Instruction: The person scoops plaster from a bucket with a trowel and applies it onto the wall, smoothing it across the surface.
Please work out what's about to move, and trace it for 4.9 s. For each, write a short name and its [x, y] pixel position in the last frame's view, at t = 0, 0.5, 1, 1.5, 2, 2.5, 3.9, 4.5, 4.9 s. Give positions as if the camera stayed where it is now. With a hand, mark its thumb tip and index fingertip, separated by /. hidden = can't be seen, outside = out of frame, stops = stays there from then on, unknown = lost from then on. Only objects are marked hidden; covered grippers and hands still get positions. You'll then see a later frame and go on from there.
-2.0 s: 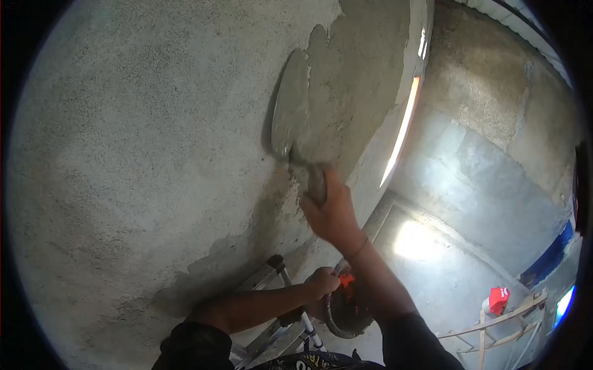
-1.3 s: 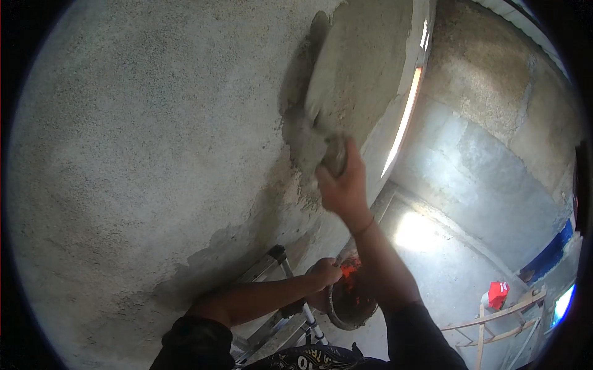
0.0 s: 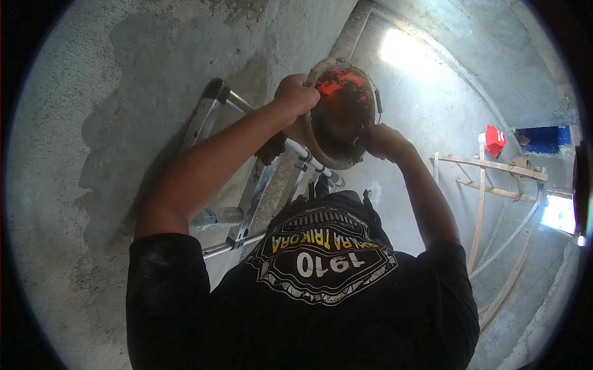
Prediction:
metal plastering trowel: [345, 139] [351, 152] [388, 102] [378, 30] hidden hidden hidden hidden hidden
plaster-coated orange bucket: [340, 113] [342, 114] [337, 107] [339, 108] [336, 108] [331, 102] [338, 106] stops
left hand: [313, 100]/[316, 93] [312, 97]/[314, 90] [310, 93]/[311, 85] [312, 89]/[312, 84] [306, 96]/[307, 90] [304, 92]/[303, 90] [307, 96]/[308, 92] stops
right hand: [364, 142]/[369, 142] [369, 145]/[372, 154] [415, 145]/[389, 142] [423, 110]/[379, 90] unknown

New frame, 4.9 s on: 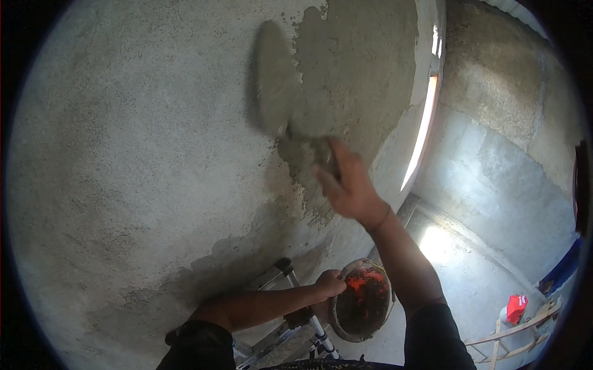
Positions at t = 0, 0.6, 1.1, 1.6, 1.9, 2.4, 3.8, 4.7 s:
metal plastering trowel: [280, 97] [300, 116] [334, 81] [358, 236] [401, 305] [373, 309] [381, 281] [310, 28]
right hand: [320, 165]/[324, 147] [329, 179]/[333, 161] [341, 146]/[340, 132] [378, 275]/[389, 250] [413, 343]/[422, 328] [390, 326]/[389, 323] [411, 311]/[390, 306] [336, 103]/[349, 75]

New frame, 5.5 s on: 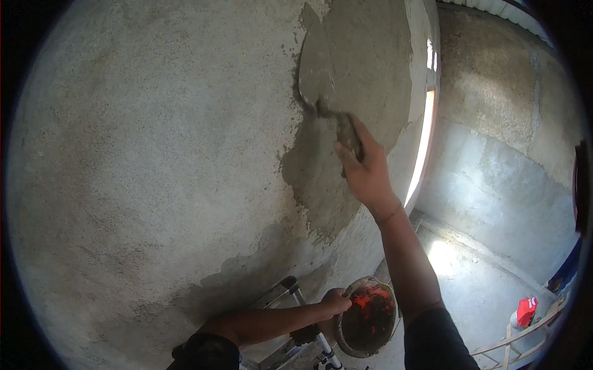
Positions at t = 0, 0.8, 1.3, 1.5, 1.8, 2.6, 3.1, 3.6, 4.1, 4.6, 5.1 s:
metal plastering trowel: [317, 79] [331, 58] [334, 66] [289, 106] [330, 82] [301, 203] [338, 255] [388, 329] [377, 340] [363, 354] [388, 328]
plaster-coated orange bucket: [367, 316] [365, 316] [366, 316] [365, 316] [368, 316] [363, 321] [358, 328] [364, 318] [365, 321] [364, 327] [360, 310]
right hand: [340, 148]/[350, 121] [340, 134]/[345, 112] [339, 148]/[347, 124] [330, 175]/[336, 142] [341, 154]/[353, 126] [332, 252]/[332, 221] [358, 301]/[355, 277] [408, 359]/[410, 346] [388, 344]/[389, 345] [392, 345]/[382, 350] [417, 352]/[395, 352]

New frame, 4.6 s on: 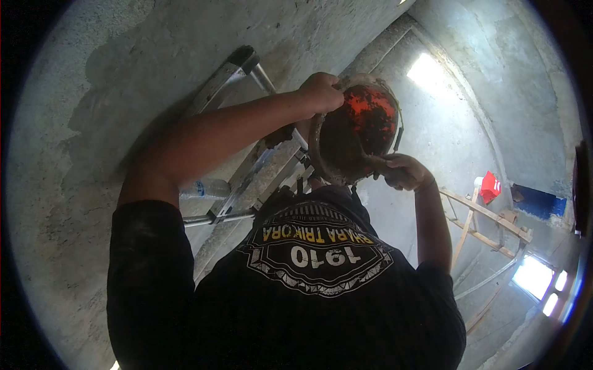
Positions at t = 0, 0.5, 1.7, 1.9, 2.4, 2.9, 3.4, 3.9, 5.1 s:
metal plastering trowel: [352, 165] [384, 136] outside outside outside outside outside [270, 14] outside
plaster-coated orange bucket: [355, 128] [350, 102] [351, 119] [349, 114] [348, 115] [345, 117] [347, 122] stops
left hand: [334, 104]/[340, 98] [319, 89]/[318, 82] [322, 121]/[320, 121] [319, 120]/[317, 120] [322, 122]/[320, 123] [323, 123]/[320, 123] [322, 125]/[320, 126] stops
right hand: [388, 163]/[374, 165] [415, 183]/[389, 172] [302, 55]/[315, 26] [286, 48]/[293, 20] [297, 51]/[298, 29] [299, 28]/[291, 20] [300, 36]/[298, 23] [315, 47]/[316, 37] [302, 30]/[298, 15]

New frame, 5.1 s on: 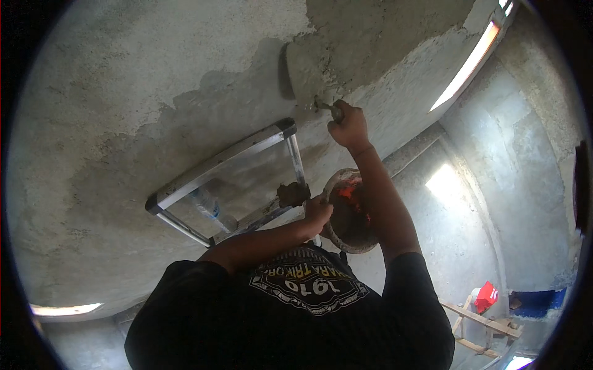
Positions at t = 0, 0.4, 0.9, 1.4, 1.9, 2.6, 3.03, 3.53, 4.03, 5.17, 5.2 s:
metal plastering trowel: [306, 81] [302, 76] [304, 98] [316, 84] [332, 83] [318, 82] [326, 74] [333, 81] [315, 87] [362, 234] [362, 233]
right hand: [335, 120]/[336, 107] [329, 120]/[328, 105] [326, 134]/[326, 124] [336, 117]/[337, 109] [340, 125]/[343, 117] [332, 123]/[334, 115] [337, 116]/[340, 108] [342, 124]/[345, 119] [334, 125]/[335, 114] [383, 247]/[386, 246] [382, 244]/[384, 244]

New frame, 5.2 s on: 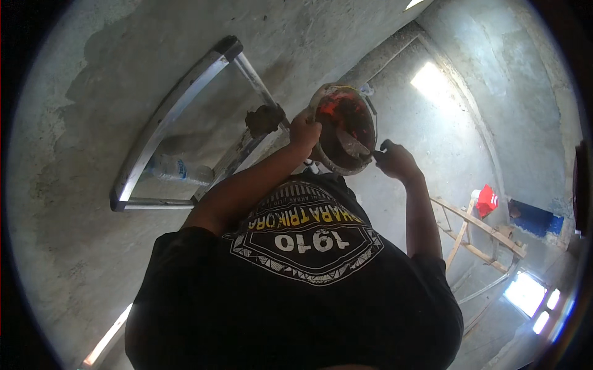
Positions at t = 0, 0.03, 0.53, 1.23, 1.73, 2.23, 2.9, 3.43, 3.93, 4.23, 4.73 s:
metal plastering trowel: [354, 146] [354, 145] [345, 150] [386, 127] [389, 119] [384, 99] [340, 104] [313, 60] outside outside outside
plaster-coated orange bucket: [342, 129] [342, 128] [344, 123] [342, 110] [303, 105] [283, 125] [264, 141] [264, 140] [259, 136] [258, 136] [254, 137]
left hand: [319, 127]/[317, 124] [319, 126]/[317, 124] [319, 120]/[319, 116] [321, 116]/[319, 109] [279, 121]/[272, 107] [241, 139]/[235, 120] [207, 139]/[199, 131] [206, 132]/[192, 125] [203, 126]/[186, 116] stops
right hand: [381, 159]/[383, 157] [379, 155]/[381, 154] [355, 144]/[359, 147] [420, 164]/[402, 162] [429, 165]/[403, 158] [413, 145]/[389, 139] [386, 146]/[359, 146] [372, 118]/[337, 110] [305, 22]/outside outside [311, 4]/outside

